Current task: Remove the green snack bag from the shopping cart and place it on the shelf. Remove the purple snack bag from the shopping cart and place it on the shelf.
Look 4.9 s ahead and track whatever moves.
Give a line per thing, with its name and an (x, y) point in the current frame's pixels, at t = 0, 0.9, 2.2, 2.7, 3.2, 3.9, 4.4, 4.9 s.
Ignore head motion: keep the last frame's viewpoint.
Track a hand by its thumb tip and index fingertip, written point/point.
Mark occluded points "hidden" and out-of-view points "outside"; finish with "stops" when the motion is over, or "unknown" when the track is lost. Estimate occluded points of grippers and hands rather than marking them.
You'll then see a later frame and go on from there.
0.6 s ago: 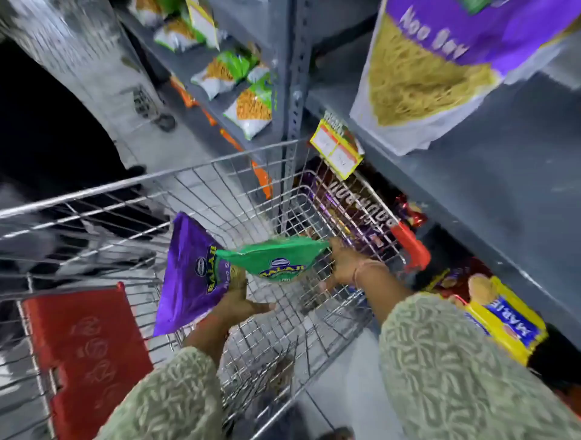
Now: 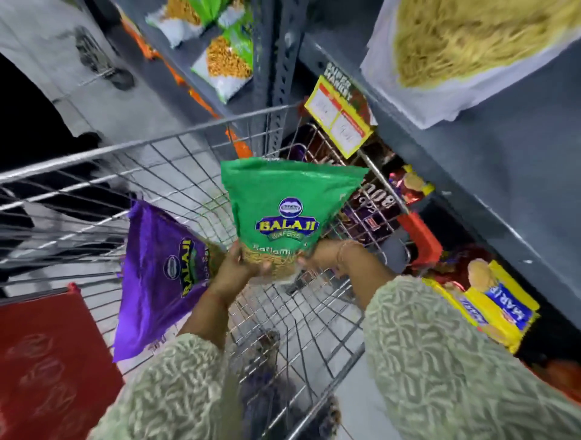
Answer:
green Balaji Ratlami Sev bag: (286, 218) hidden outside stops
purple Balaji Aloo Sev bag: (163, 272) (163, 272) (163, 272) (163, 272) (165, 272) hidden outside outside
left hand: (269, 271)/(258, 247) outside (444, 289)/(417, 278) unknown
right hand: (303, 268)/(303, 263) outside outside (227, 259)/(221, 214) (218, 252)/(199, 233) outside outside outside

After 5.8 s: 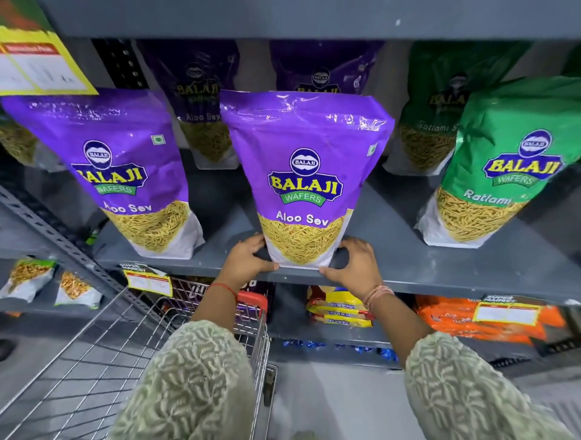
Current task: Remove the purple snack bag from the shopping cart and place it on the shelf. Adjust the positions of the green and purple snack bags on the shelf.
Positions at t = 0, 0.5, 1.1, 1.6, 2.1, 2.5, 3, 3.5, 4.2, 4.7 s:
green Balaji Ratlami Sev bag: (504, 168) (504, 168) (501, 164) (508, 187) (505, 194) (530, 193) stops
left hand: (278, 270)/(277, 238) (272, 271)/(254, 246) (447, 247)/(415, 218) (435, 271)/(417, 251) (428, 276)/(413, 257) (455, 287)/(429, 282) outside outside/(577, 248) (263, 258)/(230, 256) (189, 259)/(126, 247)
right hand: (319, 269)/(332, 249) (349, 277)/(376, 243) (465, 246)/(477, 217) (481, 276)/(488, 245) (484, 282)/(492, 250) (530, 292)/(560, 265) outside outside (287, 321)/(299, 282) (190, 271)/(192, 228)

